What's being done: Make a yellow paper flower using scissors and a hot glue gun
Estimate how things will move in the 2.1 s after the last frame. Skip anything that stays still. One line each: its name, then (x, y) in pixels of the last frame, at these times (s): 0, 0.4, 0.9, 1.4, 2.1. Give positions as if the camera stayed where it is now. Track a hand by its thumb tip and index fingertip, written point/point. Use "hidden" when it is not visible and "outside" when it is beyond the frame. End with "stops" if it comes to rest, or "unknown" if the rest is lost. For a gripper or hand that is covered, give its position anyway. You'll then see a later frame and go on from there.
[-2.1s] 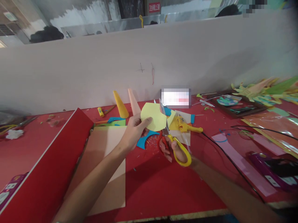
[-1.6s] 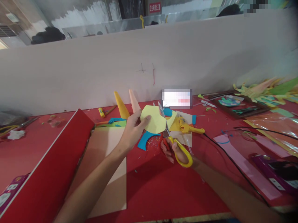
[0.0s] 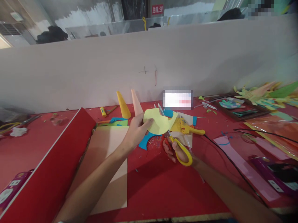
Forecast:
yellow paper flower cutout: (156, 122) (158, 122) (159, 122) (163, 125) (159, 121)
red and yellow scissors: (171, 139) (171, 139) (171, 140) (169, 148) (145, 162)
left hand: (154, 119)/(149, 124) (155, 119)/(151, 124) (157, 120)/(153, 124) (159, 121)/(157, 127) (157, 119)/(153, 124)
right hand: (173, 142)/(168, 150) (172, 142)/(168, 150) (173, 141)/(168, 150) (158, 145)/(164, 148) (150, 165)/(146, 154)

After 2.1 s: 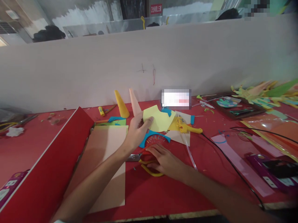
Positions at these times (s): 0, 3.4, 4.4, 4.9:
yellow paper flower cutout: (157, 120) (163, 126) (165, 126) (163, 125)
left hand: (154, 117)/(151, 123) (154, 126)/(156, 119) (155, 130)/(157, 118) (154, 125)/(151, 114)
right hand: (148, 164)/(144, 153) (172, 123)/(174, 114) (171, 125)/(167, 120) (171, 127)/(168, 118)

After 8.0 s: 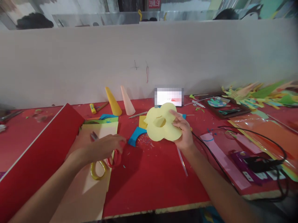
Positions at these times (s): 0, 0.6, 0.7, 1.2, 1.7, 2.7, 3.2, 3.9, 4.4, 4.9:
yellow paper flower cutout: (162, 123) (144, 137) (143, 143) (142, 146) (143, 146) (146, 147) (154, 153) (155, 156) (154, 154) (155, 154)
yellow hot glue gun: (181, 125) (181, 125) (181, 125) (181, 125) (181, 125) (175, 122) (181, 117) (167, 126) (161, 131) (159, 133)
curved blue paper scrap: (136, 136) (137, 130) (137, 129) (138, 125) (146, 127) (129, 127) stops
left hand: (111, 144)/(126, 148) (132, 132)/(136, 126) (130, 128)/(133, 119) (136, 130)/(135, 121) (146, 128)/(146, 126) (160, 169)/(166, 153) (168, 170)/(172, 159) (150, 149)/(151, 136) (145, 141)/(149, 135) (146, 145)/(149, 141)
right hand: (172, 123)/(169, 111) (154, 150)/(139, 151) (151, 156)/(137, 158) (154, 147)/(150, 151) (182, 125)/(181, 124) (185, 127)/(181, 120) (183, 120)/(185, 121) (170, 129)/(173, 129) (168, 135)/(169, 130) (167, 137)/(167, 131)

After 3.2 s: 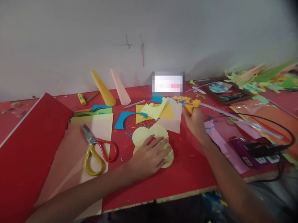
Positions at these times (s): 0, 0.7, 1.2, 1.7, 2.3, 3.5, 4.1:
yellow hot glue gun: (188, 103) (172, 116) (164, 122) (162, 124) (163, 124) (165, 123) (170, 120)
left hand: (168, 161)/(171, 150) (148, 140)/(148, 127) (143, 132)/(147, 126) (144, 136)/(147, 132) stops
right hand: (183, 108)/(185, 109) (168, 119)/(171, 118) (166, 125)/(167, 120) (166, 127)/(165, 121) (169, 126)/(168, 125) (166, 127)/(168, 120) (169, 121)/(176, 123)

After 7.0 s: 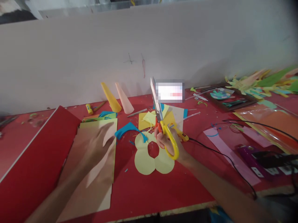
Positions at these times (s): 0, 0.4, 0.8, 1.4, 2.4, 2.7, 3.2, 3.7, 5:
red and yellow scissors: (162, 125) (169, 127) (168, 130) (155, 141) (151, 146) stops
pink paper cone: (125, 100) (125, 99) (129, 106) (136, 122) (114, 101) (108, 100) (112, 99) (109, 94) (105, 94)
left hand: (114, 135)/(114, 123) (129, 101)/(121, 93) unknown
right hand: (157, 134)/(157, 138) (154, 138)/(161, 137) (171, 138)/(161, 147) (157, 152)/(155, 154) (147, 153)/(152, 157) (146, 155)/(151, 155) (149, 154)/(153, 153) (148, 156)/(153, 155) (150, 152)/(155, 154)

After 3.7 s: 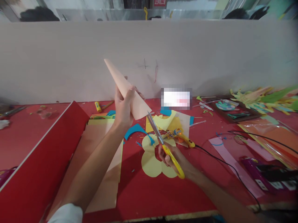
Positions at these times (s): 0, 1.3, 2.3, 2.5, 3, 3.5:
left hand: (136, 83)/(128, 78) (133, 83)/(125, 77) (136, 86)/(127, 81) (134, 86)/(128, 85) (133, 84)/(123, 77) (131, 86)/(130, 86)

